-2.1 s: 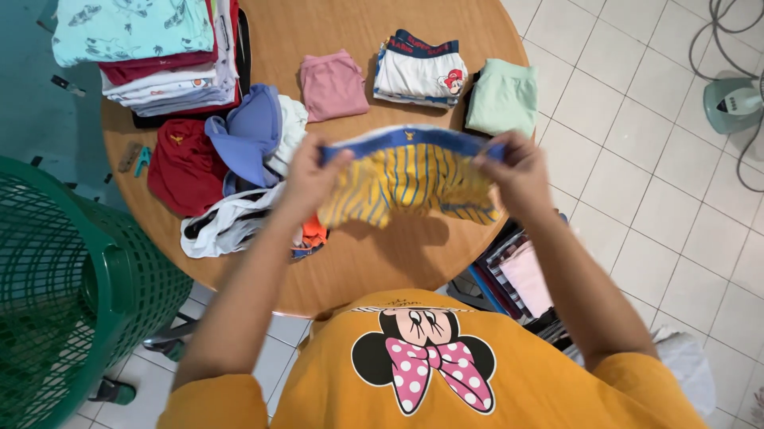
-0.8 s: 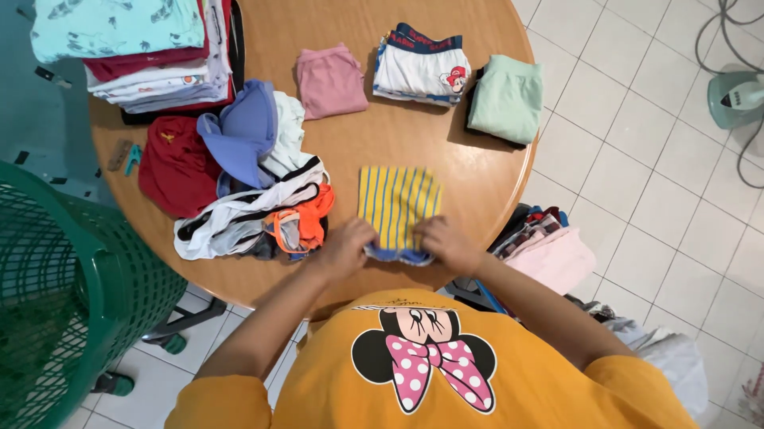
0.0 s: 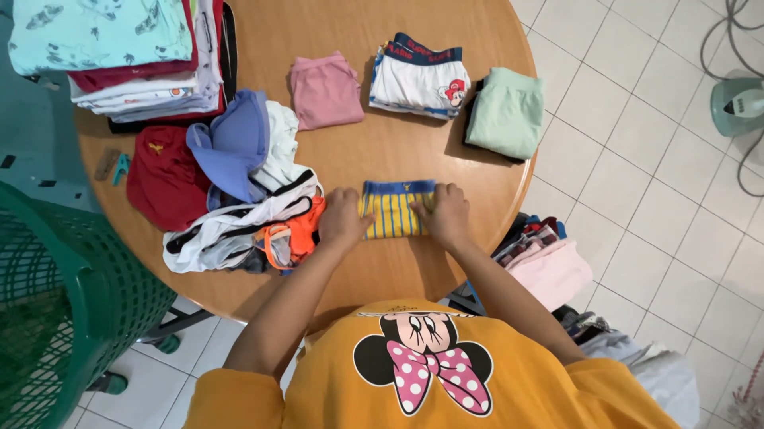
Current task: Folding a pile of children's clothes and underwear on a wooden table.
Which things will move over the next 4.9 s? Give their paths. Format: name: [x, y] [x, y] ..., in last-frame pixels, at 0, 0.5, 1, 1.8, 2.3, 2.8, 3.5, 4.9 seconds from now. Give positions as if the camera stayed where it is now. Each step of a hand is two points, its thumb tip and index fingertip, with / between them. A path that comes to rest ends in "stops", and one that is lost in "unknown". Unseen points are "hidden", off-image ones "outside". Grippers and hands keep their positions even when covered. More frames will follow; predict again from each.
yellow striped boxer briefs with blue waistband: [398, 210] [436, 82] [423, 59] [420, 69] stops
white underwear with black trim: [236, 226] [236, 226] [236, 226] [222, 233] [188, 244] [367, 188] [405, 186] [383, 193]
left hand: [373, 215]/[353, 194] [405, 84]/[391, 80] [386, 89]/[371, 68] [307, 241]/[302, 234] [217, 216]/[198, 190] [270, 183]/[270, 172] [341, 199]/[329, 193] [281, 216]/[281, 203]
right hand: [414, 204]/[435, 192] [473, 74]/[479, 69] [413, 87]/[425, 42] [306, 189]/[292, 165] [232, 225]/[223, 213] [482, 163]/[498, 169] [444, 218]/[444, 200] [480, 218]/[480, 197]

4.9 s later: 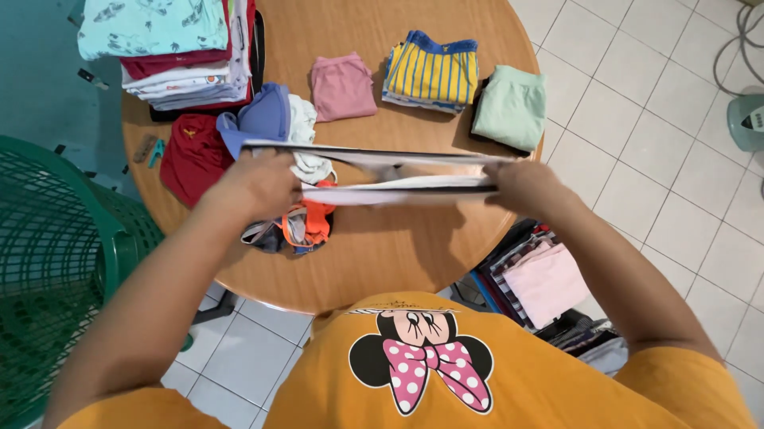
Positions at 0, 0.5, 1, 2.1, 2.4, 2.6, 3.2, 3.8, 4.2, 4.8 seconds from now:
white underwear with black trim: [394, 175] [390, 174] [387, 166] [396, 152] [408, 136] [423, 168] [418, 192] [422, 192] [432, 181] [440, 185]
left hand: [298, 200]/[298, 189] [276, 139]/[273, 132] [279, 167]/[270, 151] [283, 110]/[278, 101] [305, 121]/[287, 112] [333, 214]/[323, 199] [353, 170]/[345, 153] [405, 216]/[413, 183] [428, 208]/[413, 175] [433, 160]/[433, 162]
right hand: [487, 208]/[487, 189] [510, 204]/[530, 202] [511, 177]/[520, 156] [512, 200]/[524, 192] [561, 152]/[569, 153] [557, 200]/[560, 182] [500, 178]/[506, 165] [432, 213]/[453, 174] [454, 185]/[436, 166] [481, 193]/[479, 184]

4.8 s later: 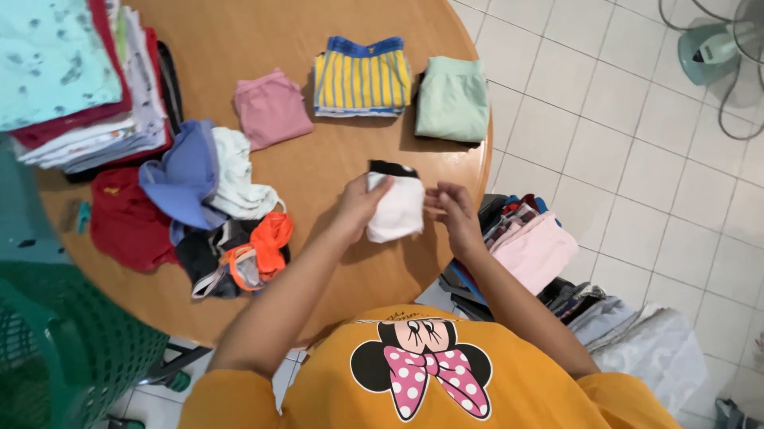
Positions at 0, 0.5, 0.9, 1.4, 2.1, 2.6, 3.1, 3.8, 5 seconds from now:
white underwear with black trim: [395, 203] [456, 108] [439, 110] [429, 112] [436, 108] stops
black underwear with pale trim and bow: [210, 256] [210, 256] [210, 256] [210, 256] [182, 271] [134, 253] [287, 231] [318, 235] [299, 184]
bright orange underwear: [259, 253] [259, 253] [259, 253] [259, 253] [239, 268] [174, 304] stops
left hand: [386, 173]/[388, 172] [443, 114]/[432, 90] [420, 147]/[409, 125] [337, 243]/[332, 231] [165, 276]/[157, 271] [74, 266]/[104, 223] [245, 211]/[250, 190] [286, 220]/[304, 212] [260, 249]/[262, 211]
right hand: [443, 196]/[440, 185] [479, 98]/[495, 76] [419, 122]/[426, 90] [404, 128]/[416, 98] [267, 300]/[238, 277] [260, 268]/[259, 219] [339, 202]/[337, 204] [356, 198]/[361, 187] [414, 219]/[414, 202]

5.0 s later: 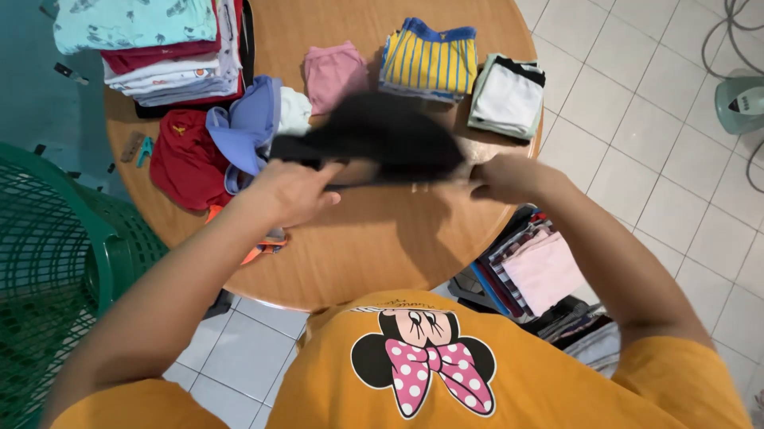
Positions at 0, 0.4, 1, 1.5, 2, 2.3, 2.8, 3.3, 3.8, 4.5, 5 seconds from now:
black underwear with pale trim and bow: [382, 143] [407, 175] [461, 185] [415, 183] [403, 182] [400, 189] [394, 204] [396, 201] [408, 221] [401, 229] [381, 207]
left hand: [334, 200]/[338, 166] [309, 180]/[302, 172] [372, 203]/[362, 192] [383, 254]/[369, 246] [348, 250]/[360, 240] [370, 237]/[375, 223] [366, 234]/[350, 210] [353, 162]/[350, 135] [369, 252]/[373, 242] [369, 247]/[373, 220] [358, 225]/[359, 216]
right hand: [475, 198]/[476, 183] [503, 176]/[511, 162] [581, 148]/[578, 141] [402, 140]/[398, 119] [426, 264]/[423, 247] [439, 241]/[439, 237] [437, 219]/[440, 216] [418, 171]/[419, 155] [445, 200]/[439, 188] [444, 235]/[432, 225] [392, 254]/[372, 246]

